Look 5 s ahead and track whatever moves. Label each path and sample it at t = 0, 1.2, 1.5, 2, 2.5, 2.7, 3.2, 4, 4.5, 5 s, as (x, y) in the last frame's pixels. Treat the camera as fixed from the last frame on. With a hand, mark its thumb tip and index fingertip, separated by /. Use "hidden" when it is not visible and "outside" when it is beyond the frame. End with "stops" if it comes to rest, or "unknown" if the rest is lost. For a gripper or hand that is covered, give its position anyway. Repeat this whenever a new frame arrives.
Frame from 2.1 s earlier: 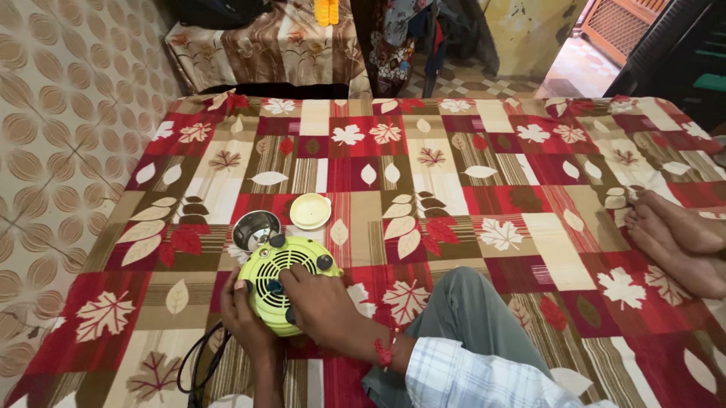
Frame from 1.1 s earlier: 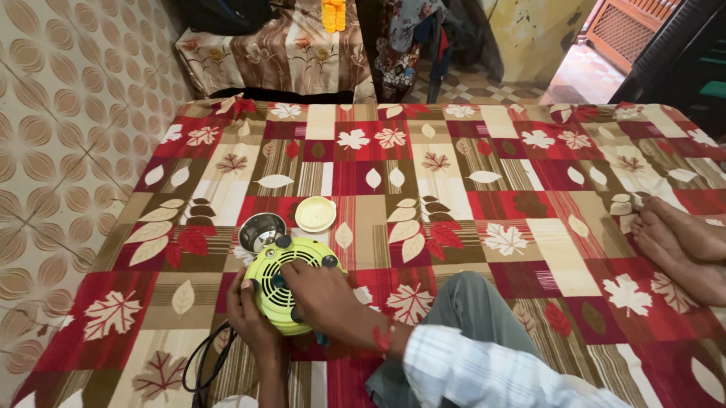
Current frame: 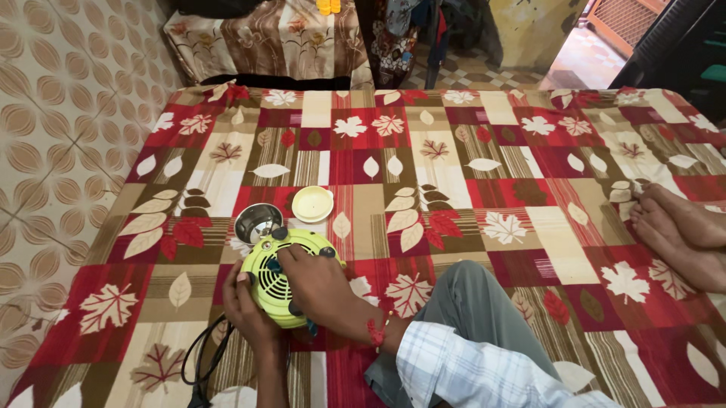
teal patterned cloth: (273, 265) (274, 270) (301, 309) (304, 305) (299, 305) (298, 309) (300, 303) (276, 276) stops
right hand: (295, 281)/(286, 261) (287, 277)/(282, 260) (280, 262)/(279, 248) (278, 259)/(279, 251) (284, 266)/(284, 248) (284, 272)/(287, 256) (286, 260)/(283, 245) (288, 280)/(287, 268) stops

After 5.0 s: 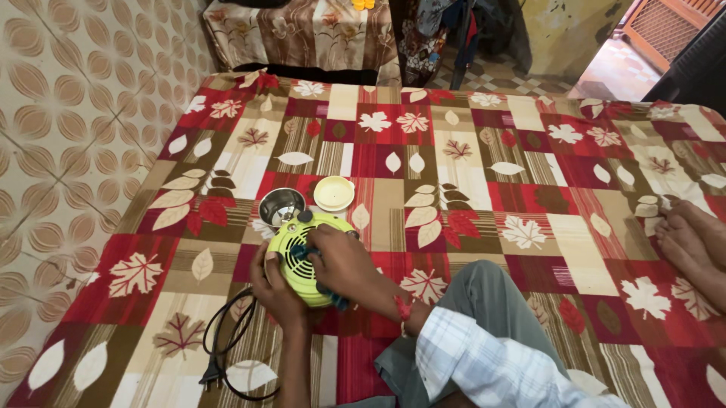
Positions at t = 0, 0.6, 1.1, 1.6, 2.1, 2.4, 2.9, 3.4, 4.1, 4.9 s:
teal patterned cloth: (302, 252) (306, 246) (305, 247) (303, 249) (347, 280) (300, 260) (356, 236) (360, 263) (363, 257) (349, 229)
left hand: (269, 254)/(268, 242) (273, 255)/(269, 243) (269, 254)/(268, 242) (267, 255)/(266, 244) (272, 251)/(269, 240) (270, 251)/(270, 241) (266, 240)/(276, 227) (312, 243)/(274, 234) (320, 250)/(306, 216) (318, 236)/(293, 216)
right hand: (313, 257)/(313, 246) (316, 254)/(318, 243) (318, 255)/(318, 243) (315, 257)/(314, 246) (342, 271)/(344, 260) (311, 261)/(311, 251) (356, 229)/(354, 219) (356, 256)/(350, 241) (343, 238)/(355, 207) (343, 234)/(342, 225)

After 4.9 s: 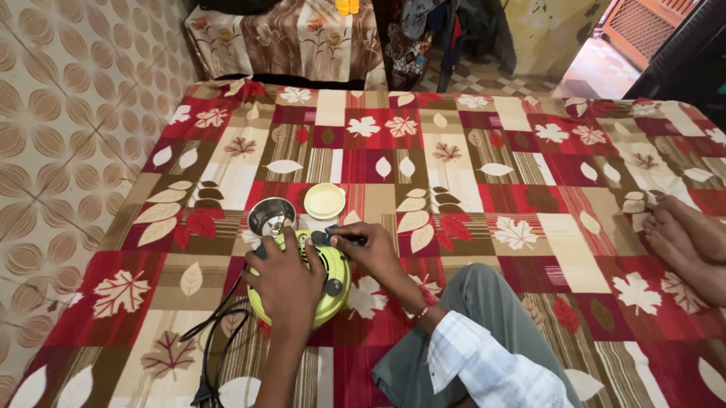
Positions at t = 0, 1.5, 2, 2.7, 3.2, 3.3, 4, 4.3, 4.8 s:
teal patterned cloth: (340, 237) (349, 263) (340, 248) (332, 256) (338, 257) (341, 255) (340, 250) (345, 266) (341, 265)
right hand: (335, 242)/(333, 233) (342, 261)/(339, 248) (339, 248)/(335, 238) (337, 262)/(331, 248) (329, 252)/(332, 237) (330, 256)/(335, 239) (332, 253)/(338, 237) (338, 266)/(341, 250) (334, 261)/(337, 246)

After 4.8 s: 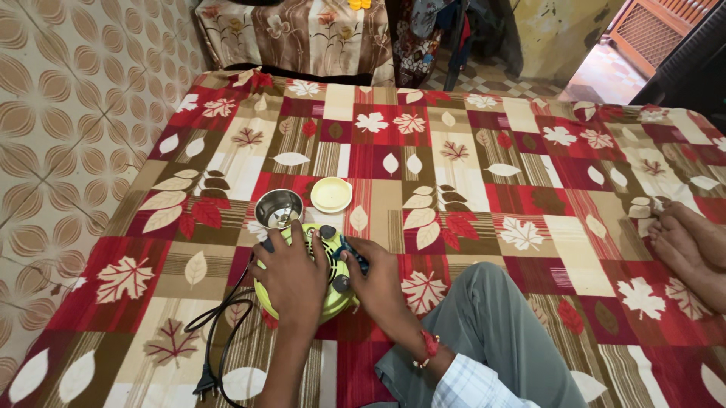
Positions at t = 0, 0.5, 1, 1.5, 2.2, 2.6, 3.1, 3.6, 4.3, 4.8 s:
teal patterned cloth: (351, 257) (348, 257) (344, 254) (340, 256) (340, 243) (345, 257) (343, 261) (341, 257) stops
right hand: (344, 252)/(348, 238) (346, 257)/(350, 243) (344, 254)/(345, 239) (346, 258)/(346, 244) (339, 238)/(338, 229) (351, 258)/(352, 247) (350, 264)/(348, 251) (346, 258)/(343, 244) stops

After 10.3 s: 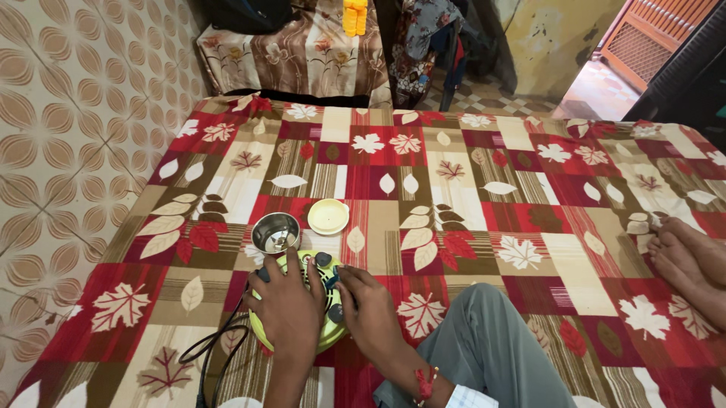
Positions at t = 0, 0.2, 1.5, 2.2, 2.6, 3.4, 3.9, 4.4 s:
right hand: (339, 285)/(338, 270) (339, 285)/(338, 270) (340, 270)/(339, 261) (337, 273)/(335, 261) (340, 277)/(338, 264) (336, 267)/(335, 256) (335, 267)/(336, 257) (339, 277)/(338, 267)

